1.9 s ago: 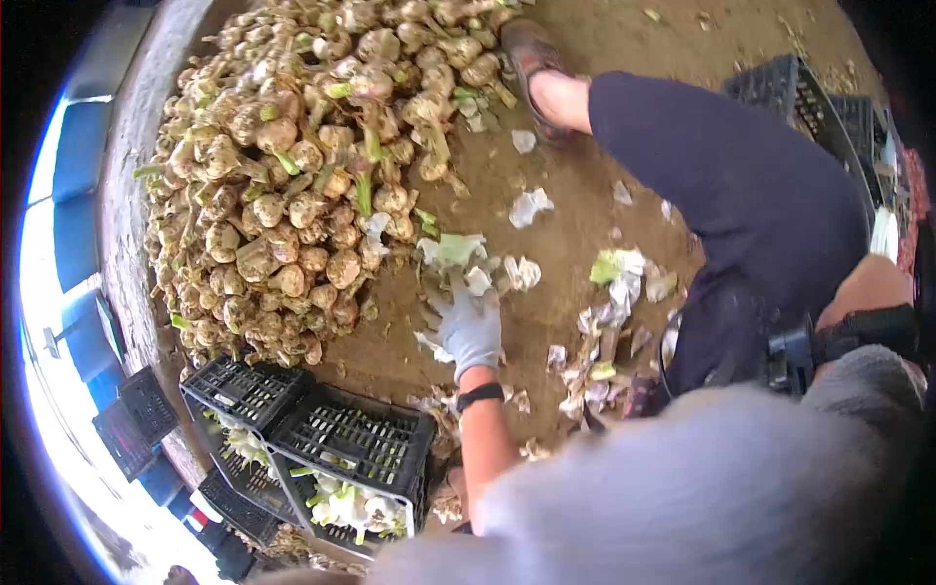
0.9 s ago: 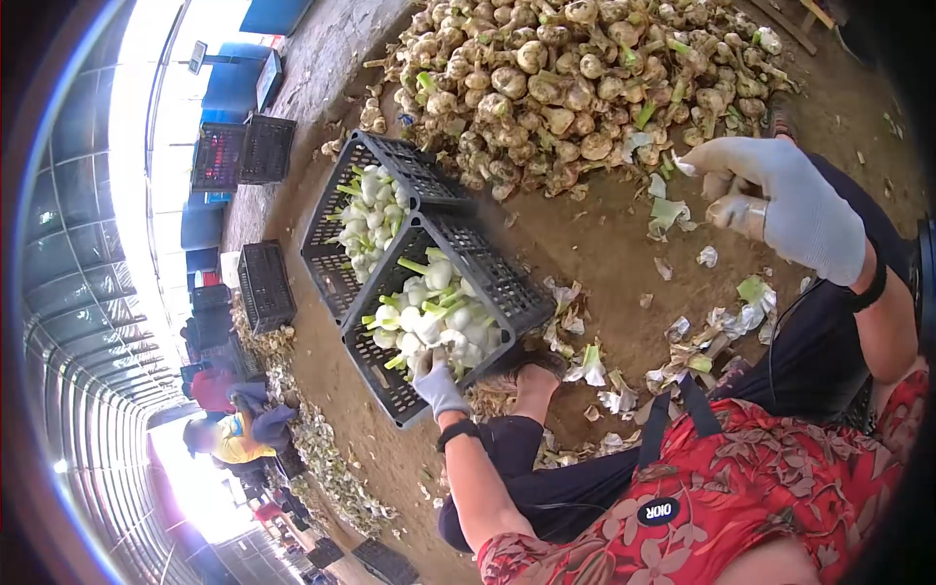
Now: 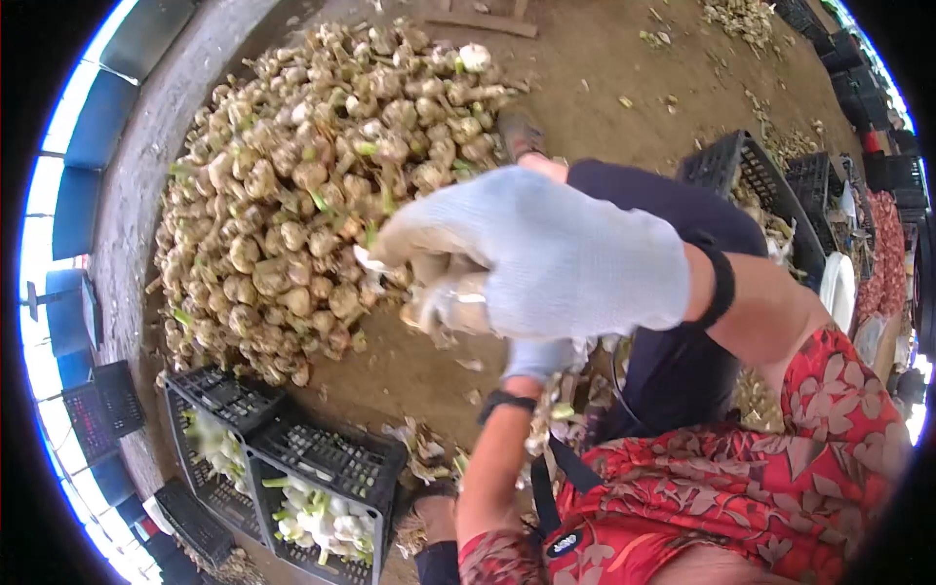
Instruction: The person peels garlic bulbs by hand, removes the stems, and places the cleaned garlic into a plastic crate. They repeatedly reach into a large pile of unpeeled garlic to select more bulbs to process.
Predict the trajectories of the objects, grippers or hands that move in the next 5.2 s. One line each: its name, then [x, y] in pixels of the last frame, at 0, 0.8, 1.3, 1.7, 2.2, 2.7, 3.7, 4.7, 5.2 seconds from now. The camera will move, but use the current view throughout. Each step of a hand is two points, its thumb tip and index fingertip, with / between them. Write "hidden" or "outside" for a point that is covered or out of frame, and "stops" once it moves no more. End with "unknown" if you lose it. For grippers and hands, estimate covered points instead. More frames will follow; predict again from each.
white garlic bulb: [472, 58] [472, 58] [472, 58] [472, 58] [476, 67] [497, 132] hidden hidden hidden
left hand: [572, 342]/[566, 321] [506, 473]/[495, 463] [301, 492]/[279, 442] [88, 185]/[85, 182] [393, 57]/[374, 47] [407, 106]/[399, 99] [406, 314]/[395, 285] [393, 386]/[374, 361] [408, 405]/[387, 388]

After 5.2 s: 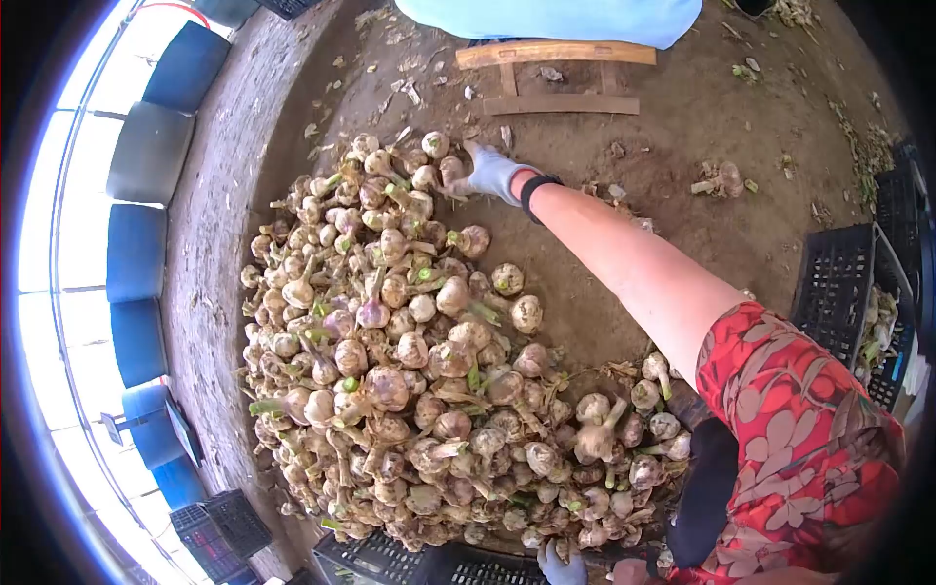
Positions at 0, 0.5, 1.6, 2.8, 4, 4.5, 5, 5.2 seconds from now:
small pale garlic bulb: hidden hidden hidden hidden hidden [830, 331] [736, 277] [690, 567]
left hand: [570, 550]/[549, 540] [654, 428]/[634, 402] [584, 537]/[543, 535] outside [694, 558]/[696, 549] [642, 577]/[640, 577] outside outside
right hand: [452, 187]/[463, 149] [536, 321]/[539, 302] [651, 313]/[627, 279] outside unknown

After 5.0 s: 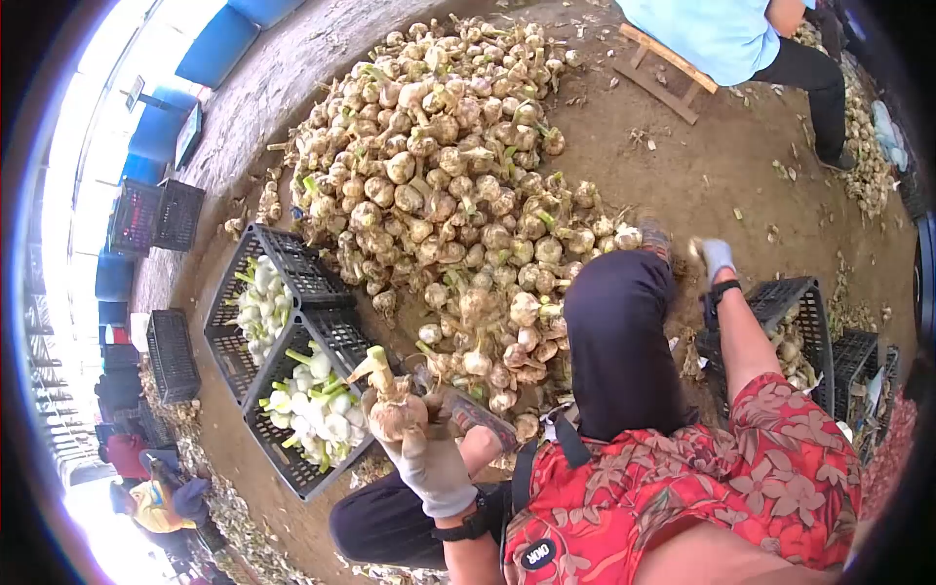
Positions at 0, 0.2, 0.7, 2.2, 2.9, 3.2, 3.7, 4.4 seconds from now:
large purple-tinged garlic bulb: [398, 414] [401, 426] [439, 492] [490, 432] [477, 434] [483, 444] [479, 434] [471, 450]
small pale garlic bulb: [698, 250] [631, 209] hidden hidden hidden hidden hidden hidden
left hand: [405, 430]/[394, 399] [384, 445]/[383, 411] [473, 469]/[410, 503] [513, 423]/[465, 420] [510, 438]/[450, 429] [513, 437]/[465, 446] [506, 438]/[459, 433] [437, 450]/[464, 431]
right hand: [695, 250]/[700, 251] [641, 196]/[630, 182] [428, 505]/[423, 458] [495, 430]/[491, 415] [517, 424]/[493, 407] [512, 435]/[497, 420] [504, 424]/[495, 411] [479, 448]/[477, 432]

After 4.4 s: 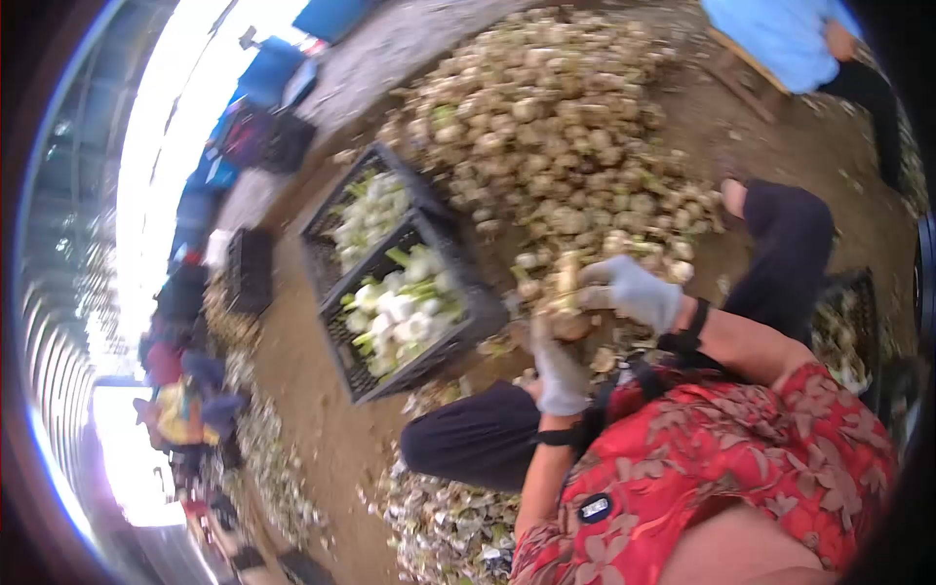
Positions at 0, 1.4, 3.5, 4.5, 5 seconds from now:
large purple-tinged garlic bulb: [567, 314] [551, 310] [583, 347] [578, 244] [564, 255]
left hand: [536, 310]/[562, 301] [521, 297]/[557, 292] [575, 335]/[576, 319] [593, 310]/[607, 319] [637, 357]/[641, 342]
right hand: [579, 302]/[576, 298] [578, 303]/[566, 292] [581, 309]/[582, 296] [559, 258]/[550, 252] [534, 232]/[528, 241]

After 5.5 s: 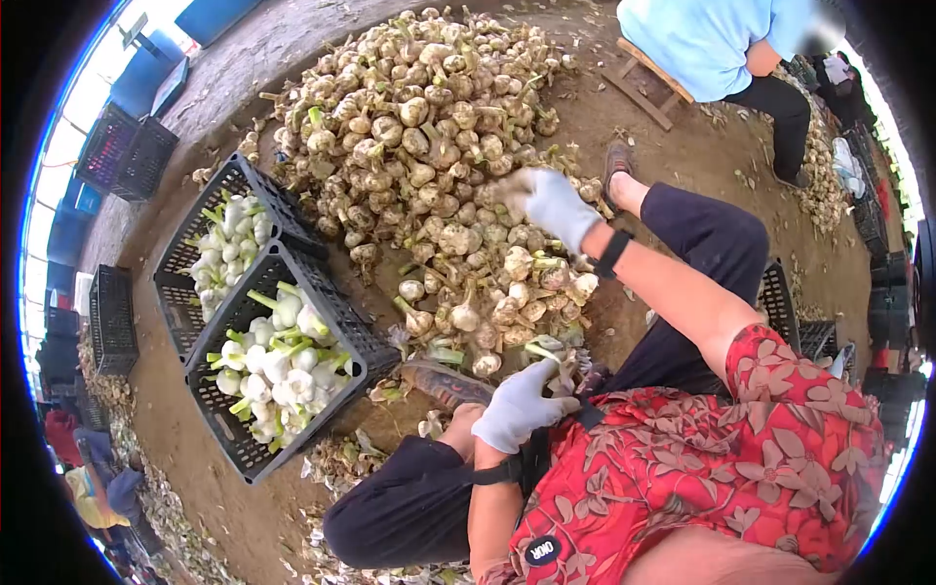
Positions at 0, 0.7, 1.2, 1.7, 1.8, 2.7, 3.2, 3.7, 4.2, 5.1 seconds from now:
garlic bulb with green stem: [559, 371] [509, 334] [495, 349] [494, 355] [495, 355] [500, 346] [495, 346] [492, 392] [512, 391] [497, 393]
left hand: [571, 394]/[564, 371] [531, 350]/[492, 302] [526, 355]/[474, 328] [532, 359]/[481, 335] [533, 360]/[482, 335] [520, 364]/[493, 328] [442, 369]/[497, 332] [445, 381]/[493, 370] [467, 365]/[510, 363] [445, 379]/[497, 363]
right hand: [509, 205]/[502, 194] [534, 319]/[521, 307] [491, 347]/[489, 324] [504, 341]/[498, 339] [507, 341]/[499, 335] [514, 326]/[504, 310] [524, 348]/[507, 335] [566, 294]/[552, 274] [528, 373]/[520, 363] [526, 365]/[507, 345]

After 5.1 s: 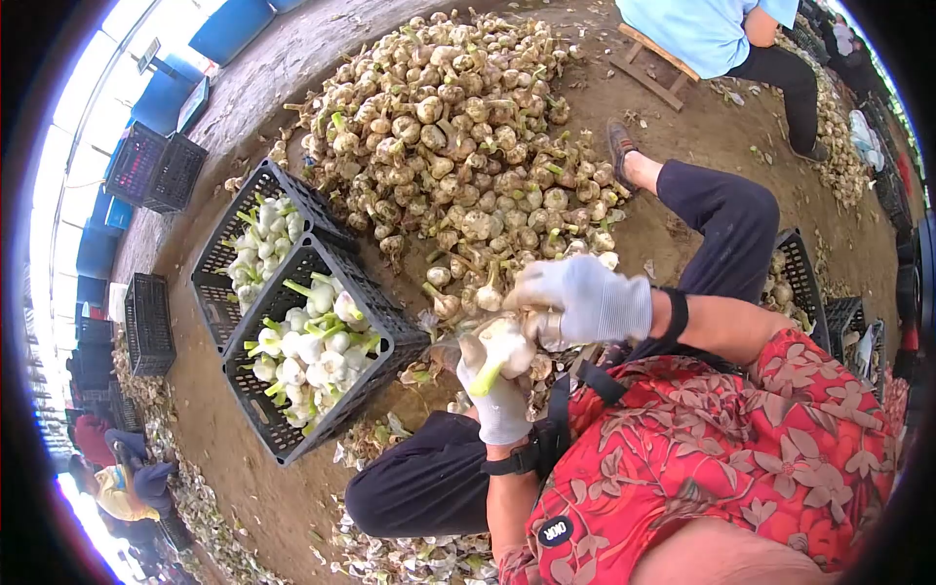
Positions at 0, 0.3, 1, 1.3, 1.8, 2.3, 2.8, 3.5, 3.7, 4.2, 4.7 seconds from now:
garlic bulb with green stem: [506, 351] [509, 352] [530, 368] [529, 338] [498, 271] [507, 292] [490, 214] [483, 293] [475, 294] [329, 361] [329, 361]
left hand: [457, 338]/[508, 326] [462, 338]/[501, 326] [498, 352]/[536, 348] [485, 322]/[523, 316] [498, 320]/[474, 309] [482, 323]/[482, 319] [492, 320]/[482, 313] [461, 322]/[466, 314] [478, 320]/[486, 317] [395, 375]/[388, 366] [421, 350]/[414, 339]
right hand: [531, 323]/[514, 305] [532, 329]/[515, 315] [502, 312]/[497, 305] [534, 346]/[496, 333] [514, 310]/[498, 301] [530, 333]/[503, 333] [530, 174]/[506, 184] [484, 307]/[480, 295] [487, 260]/[477, 264] [424, 307]/[420, 294] [530, 358]/[531, 352]

